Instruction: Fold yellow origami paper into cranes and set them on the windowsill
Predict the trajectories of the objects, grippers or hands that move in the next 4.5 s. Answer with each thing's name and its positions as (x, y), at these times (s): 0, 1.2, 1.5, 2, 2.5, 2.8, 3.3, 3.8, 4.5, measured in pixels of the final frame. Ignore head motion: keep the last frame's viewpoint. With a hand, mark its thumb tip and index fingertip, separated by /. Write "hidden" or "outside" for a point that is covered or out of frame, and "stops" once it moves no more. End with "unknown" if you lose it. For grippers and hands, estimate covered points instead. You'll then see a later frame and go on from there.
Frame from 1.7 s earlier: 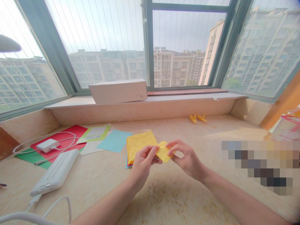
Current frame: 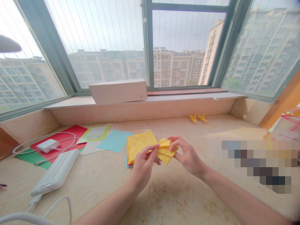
partly folded yellow origami paper: (165, 151) (165, 154) (165, 157) (163, 155) (161, 151) (162, 155) (165, 157) (165, 159) (162, 154)
left hand: (159, 149)/(161, 147) (160, 151)/(155, 148) (165, 155)/(165, 158) (168, 157)/(167, 161) (166, 151)/(167, 156) (165, 150)/(163, 153) (162, 150)/(165, 156) (163, 151)/(164, 153) (164, 152)/(165, 161)
right hand: (169, 152)/(171, 152) (168, 152)/(166, 148) (169, 155)/(166, 151) (164, 150)/(166, 150) (166, 148)/(164, 147) (166, 150)/(163, 150) (171, 154)/(164, 153) (170, 153)/(163, 151) (166, 152)/(163, 154)

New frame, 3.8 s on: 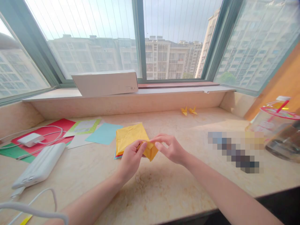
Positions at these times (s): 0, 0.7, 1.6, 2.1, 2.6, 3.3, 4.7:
left hand: (148, 143)/(150, 145) (149, 144)/(150, 153) (147, 145)/(148, 155) (148, 146)/(147, 159) (149, 149)/(145, 161) (147, 145)/(146, 159) (146, 145)/(143, 158)
right hand: (155, 145)/(149, 143) (151, 144)/(149, 146) (151, 143)/(150, 146) (151, 143)/(149, 150) (151, 145)/(150, 152) (153, 141)/(151, 148) (151, 141)/(147, 146)

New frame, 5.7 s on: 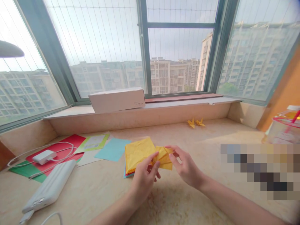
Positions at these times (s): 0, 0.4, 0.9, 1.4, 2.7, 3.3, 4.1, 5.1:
left hand: (161, 161)/(160, 154) (157, 156)/(161, 159) (161, 160)/(163, 152) (164, 163)/(164, 154) (160, 163)/(159, 153) (158, 161)/(156, 156) (160, 163)/(160, 162) (160, 162)/(161, 162)
right hand: (170, 155)/(165, 150) (170, 156)/(166, 157) (167, 163)/(162, 160) (165, 166)/(164, 158) (169, 156)/(167, 157) (167, 158)/(167, 152) (165, 165)/(164, 151) (168, 161)/(164, 158)

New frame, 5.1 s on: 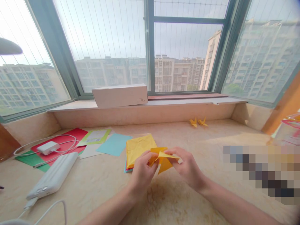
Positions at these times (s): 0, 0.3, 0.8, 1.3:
partly folded yellow origami paper: (162, 159) (161, 159) (168, 162) (167, 166)
left hand: (161, 159)/(161, 159) (162, 161)/(160, 148) (163, 163)/(166, 156) (166, 162)/(166, 158)
right hand: (168, 158)/(164, 155) (167, 162)/(163, 159) (170, 153)/(167, 150) (171, 150)/(167, 148)

